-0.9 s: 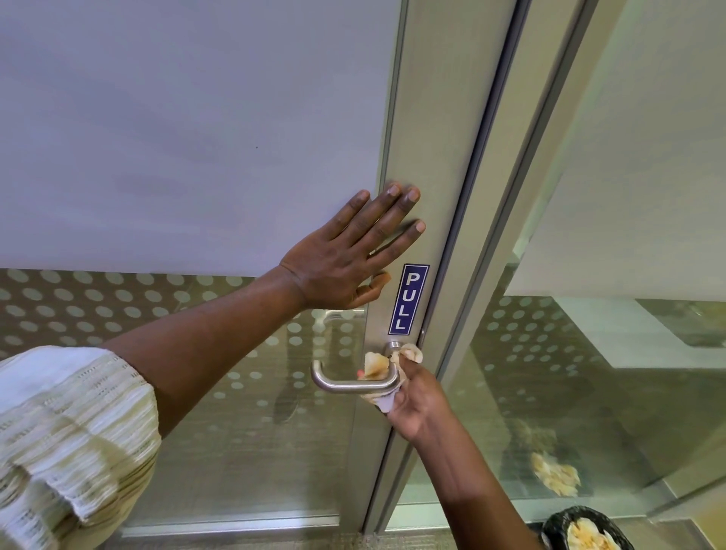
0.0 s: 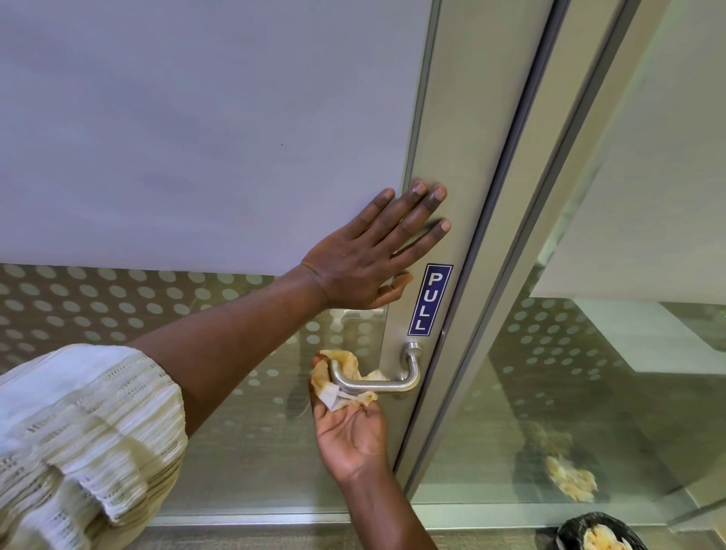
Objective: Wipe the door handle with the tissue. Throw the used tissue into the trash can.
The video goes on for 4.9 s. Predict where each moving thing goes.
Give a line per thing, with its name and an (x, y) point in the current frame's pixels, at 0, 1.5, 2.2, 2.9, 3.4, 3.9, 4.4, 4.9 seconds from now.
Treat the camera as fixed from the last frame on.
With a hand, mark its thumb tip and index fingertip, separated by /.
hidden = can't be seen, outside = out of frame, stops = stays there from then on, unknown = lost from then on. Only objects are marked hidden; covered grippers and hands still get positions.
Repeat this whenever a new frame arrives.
crumpled stained white tissue: (341, 382) (498, 409) (639, 453) outside (719, 507) hidden hidden hidden
left hand: (408, 259)/(436, 207) (412, 267)/(435, 206) (540, 408)/(560, 350) (684, 454)/(692, 411) (667, 511)/(680, 475) outside/(610, 523) outside/(587, 540) outside/(605, 538)
right hand: (350, 385)/(328, 368) (503, 412)/(497, 392) (657, 432)/(639, 448) outside outside/(725, 508) outside/(661, 549) outside outside

